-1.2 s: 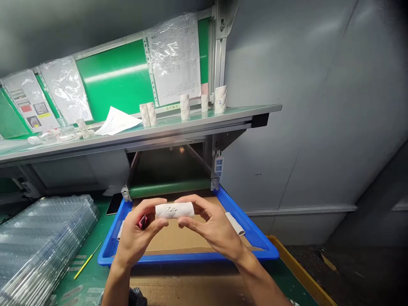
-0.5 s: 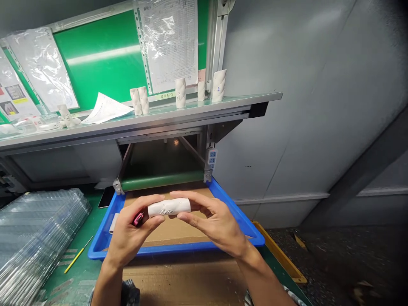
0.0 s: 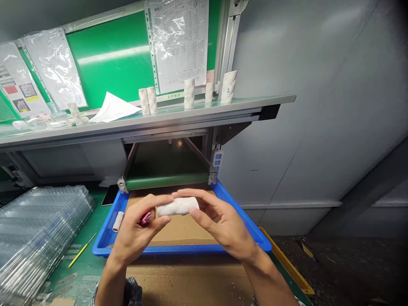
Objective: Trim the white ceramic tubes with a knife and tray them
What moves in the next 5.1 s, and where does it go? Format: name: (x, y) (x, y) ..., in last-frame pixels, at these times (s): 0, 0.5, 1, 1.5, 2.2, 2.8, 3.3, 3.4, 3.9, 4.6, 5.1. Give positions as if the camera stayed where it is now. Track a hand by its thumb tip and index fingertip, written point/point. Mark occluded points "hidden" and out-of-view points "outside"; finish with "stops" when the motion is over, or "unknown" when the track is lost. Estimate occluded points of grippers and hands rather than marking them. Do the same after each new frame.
white ceramic tube: (177, 207) (176, 207) (176, 213) (178, 213) (178, 215) (180, 216) (179, 215) (177, 215) (179, 216) (178, 209) (180, 207)
pink utility knife: (147, 218) (146, 216) (155, 216) (155, 219) (152, 223) (158, 223) (157, 219) (157, 220) (149, 226) (156, 220) (147, 214)
left hand: (169, 215)/(171, 201) (166, 213)/(166, 198) (170, 217)/(166, 203) (178, 222)/(160, 225) (179, 221)/(162, 229) (181, 223)/(174, 216) (178, 225)/(169, 215) (179, 224)/(165, 224) (178, 222)/(162, 229) (174, 218)/(170, 217) (162, 212)/(169, 195)
right hand: (187, 210)/(178, 196) (185, 215)/(180, 199) (174, 220)/(173, 206) (179, 220)/(170, 205) (181, 217)/(173, 205) (179, 218)/(178, 208) (181, 223)/(176, 203) (179, 222)/(173, 205) (180, 220)/(176, 208) (177, 216)/(173, 203) (177, 214)/(174, 195)

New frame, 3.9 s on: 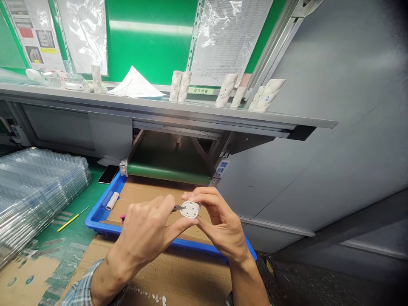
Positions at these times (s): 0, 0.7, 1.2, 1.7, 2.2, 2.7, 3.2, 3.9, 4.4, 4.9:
white ceramic tube: (190, 209) (190, 203) (193, 201) (191, 203) (190, 203) (191, 203) (189, 203) (197, 198) (197, 205) (191, 209)
pink utility knife: (159, 212) (166, 208) (160, 200) (155, 209) (153, 208) (154, 209) (153, 219) (161, 206) (171, 203) (159, 208)
left hand: (195, 216)/(169, 217) (189, 210)/(180, 208) (178, 202)/(184, 187) (178, 206)/(187, 192) (175, 206)/(185, 195) (176, 206)/(185, 191) (179, 209)/(183, 193) (180, 201)/(180, 193) (189, 206)/(173, 210) (197, 218)/(170, 211)
right hand: (189, 213)/(190, 201) (186, 209)/(188, 196) (186, 206)/(190, 189) (189, 209)/(190, 193) (187, 208)/(189, 194) (188, 208)/(191, 195) (189, 204)/(189, 198) (197, 205)/(205, 177) (188, 206)/(198, 178) (187, 216)/(197, 180)

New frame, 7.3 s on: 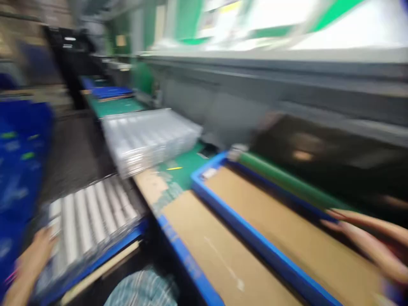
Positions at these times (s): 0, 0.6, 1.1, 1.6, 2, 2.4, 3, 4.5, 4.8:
white ceramic tube: hidden hidden (351, 163) outside outside outside outside outside outside
pink utility knife: hidden hidden hidden outside (384, 226) (380, 224) outside outside outside

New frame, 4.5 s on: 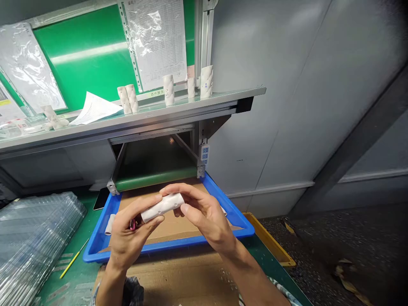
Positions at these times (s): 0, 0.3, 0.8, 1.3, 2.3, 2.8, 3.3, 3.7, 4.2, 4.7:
left hand: (161, 217)/(159, 199) (162, 217)/(160, 199) (165, 219)/(163, 201) (164, 220)/(162, 202) (164, 220)/(162, 203) (152, 212)/(153, 190) (162, 216)/(156, 199) (162, 216)/(157, 202) (163, 217)/(157, 203) (160, 212)/(159, 200)
right hand: (178, 205)/(164, 194) (177, 204)/(165, 196) (190, 190)/(169, 198) (179, 204)/(165, 199) (180, 205)/(165, 200) (173, 207)/(165, 195) (175, 209)/(162, 194) (176, 209)/(161, 195) (177, 211)/(161, 197) (173, 213)/(165, 193)

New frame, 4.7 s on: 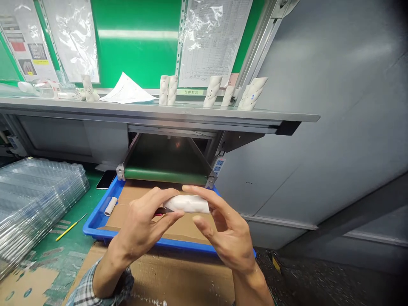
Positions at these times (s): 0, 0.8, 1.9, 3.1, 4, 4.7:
white ceramic tube: (187, 204) (189, 203) (181, 215) (180, 211) (178, 210) (185, 203)
pink utility knife: (157, 215) (151, 213) (145, 214) (146, 215) (150, 216) (156, 213)
left hand: (179, 209)/(180, 196) (172, 204)/(177, 195) (185, 223)/(168, 213) (181, 217)/(163, 219) (182, 215)/(179, 200) (171, 207)/(178, 190)
right hand: (192, 213)/(191, 192) (193, 210)/(191, 191) (182, 222)/(168, 201) (181, 214)/(178, 201) (178, 217)/(179, 201) (181, 205)/(184, 195)

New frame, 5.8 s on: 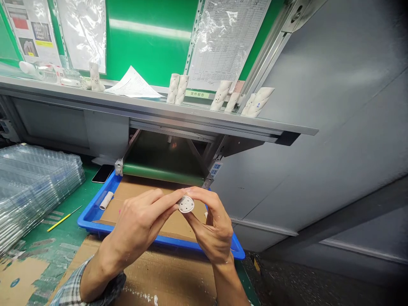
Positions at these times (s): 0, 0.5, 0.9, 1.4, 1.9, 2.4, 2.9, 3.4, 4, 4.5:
pink utility knife: (153, 209) (153, 209) (150, 209) (150, 218) (148, 223) (147, 219) (146, 224) (164, 227) (167, 226) (166, 212)
left hand: (174, 207)/(188, 191) (173, 208)/(187, 192) (172, 207)/(185, 192) (175, 209)/(178, 191) (173, 212)/(174, 197) (175, 208)/(177, 194) (174, 211)/(173, 195) (182, 215)/(190, 197) (185, 217)/(187, 207) (181, 212)/(182, 190)
right hand: (183, 205)/(187, 195) (182, 205)/(187, 195) (182, 204)/(185, 195) (185, 201)/(188, 197) (187, 200)/(187, 203) (185, 202)/(189, 200) (187, 199)/(184, 205) (185, 206)/(192, 198) (185, 207)/(193, 199) (186, 205)/(191, 189)

